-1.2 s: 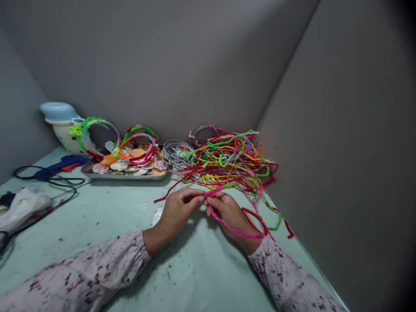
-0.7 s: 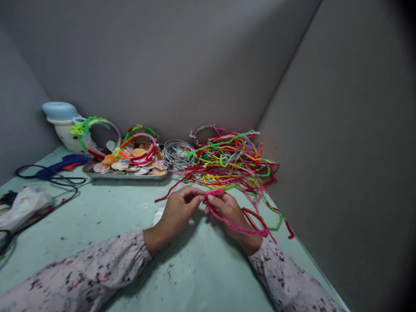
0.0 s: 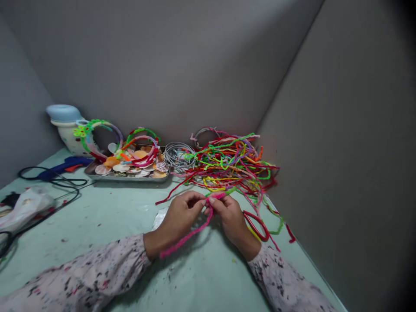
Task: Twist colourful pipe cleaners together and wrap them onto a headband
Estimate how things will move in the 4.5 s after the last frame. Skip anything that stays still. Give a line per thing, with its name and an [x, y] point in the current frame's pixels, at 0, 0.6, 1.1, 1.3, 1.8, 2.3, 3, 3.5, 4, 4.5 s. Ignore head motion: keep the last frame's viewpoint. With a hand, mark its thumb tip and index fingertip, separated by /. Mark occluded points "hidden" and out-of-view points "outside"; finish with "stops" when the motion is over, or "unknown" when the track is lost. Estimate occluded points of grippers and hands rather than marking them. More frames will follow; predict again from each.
pink pipe cleaner: [200, 228] [204, 236] [214, 238] [222, 236] [226, 227] [228, 223] [231, 204] [234, 209] [233, 216] [230, 221]
headband wrapped in green and purple: [229, 192] [227, 190] [231, 194] [232, 197] [230, 196] [229, 194] [229, 193] [236, 188] [239, 186] [236, 188]
left hand: [205, 201]/[207, 202] [205, 200]/[206, 201] [206, 200]/[208, 199] [206, 200]/[209, 199] [202, 199]/[206, 200] [202, 198]/[208, 197] [203, 202]/[211, 199] [209, 193]/[207, 202] [211, 197]/[208, 202] [209, 203]/[202, 209]

